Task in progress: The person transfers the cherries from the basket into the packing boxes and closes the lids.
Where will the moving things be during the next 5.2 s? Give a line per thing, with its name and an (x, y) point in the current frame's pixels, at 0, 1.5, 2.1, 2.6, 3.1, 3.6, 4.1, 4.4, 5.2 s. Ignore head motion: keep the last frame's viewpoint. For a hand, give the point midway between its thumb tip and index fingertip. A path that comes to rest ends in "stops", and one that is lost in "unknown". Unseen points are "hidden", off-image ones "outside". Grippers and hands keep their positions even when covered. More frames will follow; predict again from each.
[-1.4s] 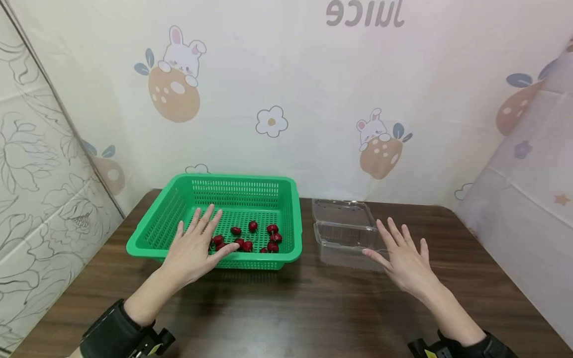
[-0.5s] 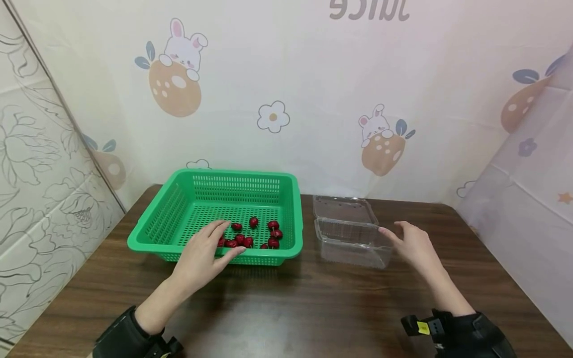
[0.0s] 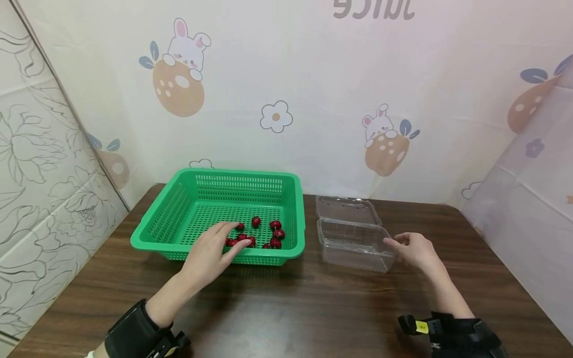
clear plastic clamshell box: (354, 235) (347, 245) stops
pair of red cherries: (277, 230) (277, 230) (277, 230) (277, 230) (281, 233) (280, 232) (277, 230) (280, 228) (289, 213)
left hand: (252, 235) (276, 232) (282, 234) (284, 235) (285, 233) (280, 227) (280, 229) (286, 226) (296, 224)
right hand: (401, 242) (398, 262) (396, 267) stops

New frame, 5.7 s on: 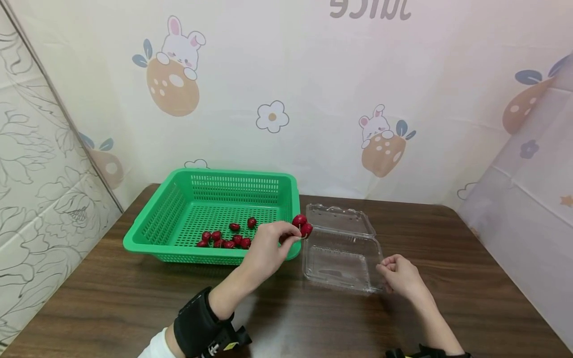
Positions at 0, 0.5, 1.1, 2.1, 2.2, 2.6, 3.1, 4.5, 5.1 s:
pair of red cherries: (303, 225) (319, 240) (331, 258) (340, 267) (340, 267) (341, 268) (341, 265) (335, 262) (335, 262)
left hand: (310, 239) (327, 257) (339, 272) (347, 274) (346, 274) (343, 278) (350, 276) (296, 231) (258, 228)

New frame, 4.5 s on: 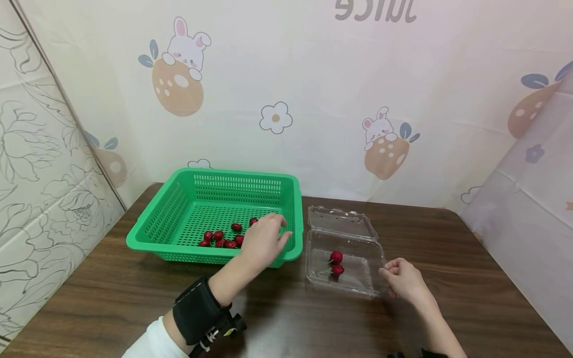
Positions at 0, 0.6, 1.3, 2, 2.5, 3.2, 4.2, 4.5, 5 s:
pair of red cherries: (220, 244) (220, 244) (220, 244) (220, 244) (223, 243) (226, 239) (239, 231) (246, 227) (263, 227)
left hand: (298, 232) (260, 228) (237, 235) (232, 234) (226, 229) (223, 224) (236, 217) (243, 215) (259, 216)

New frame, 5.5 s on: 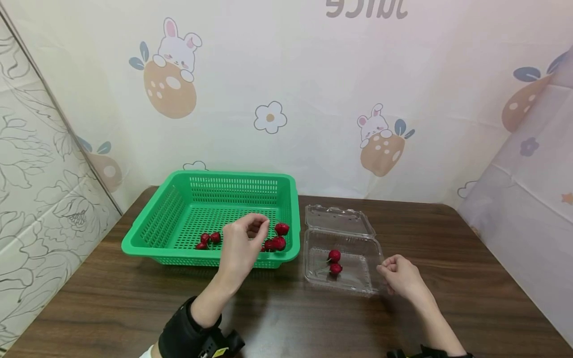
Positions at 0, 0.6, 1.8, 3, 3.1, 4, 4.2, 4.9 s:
pair of red cherries: (280, 236) (309, 245) (338, 263) (344, 274) (345, 275) (354, 278) stops
left hand: (278, 224) (309, 233) (344, 251) (351, 262) (351, 262) (346, 263) (350, 263) (343, 253)

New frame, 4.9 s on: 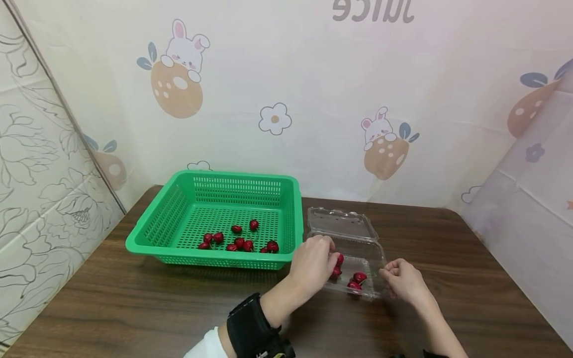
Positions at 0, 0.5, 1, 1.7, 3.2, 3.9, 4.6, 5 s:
pair of red cherries: (240, 247) (240, 247) (240, 247) hidden hidden hidden (243, 242) (248, 236)
left hand: (346, 255) (320, 238) (290, 234) (264, 234) (262, 241) (260, 236) (255, 232) (260, 230)
right hand: (395, 274) (395, 274) (395, 275) (393, 268) stops

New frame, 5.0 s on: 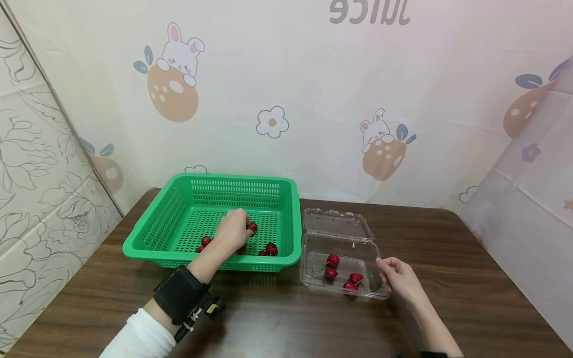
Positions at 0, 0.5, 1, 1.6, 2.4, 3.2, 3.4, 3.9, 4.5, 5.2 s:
pair of red cherries: (244, 240) (252, 232) (261, 228) (277, 228) (314, 237) (325, 252) (326, 257) (329, 264) hidden hidden
left hand: (257, 233) (264, 226) (271, 222) (289, 222) (327, 236) (338, 250) (339, 256) (339, 266) (336, 270) (336, 273)

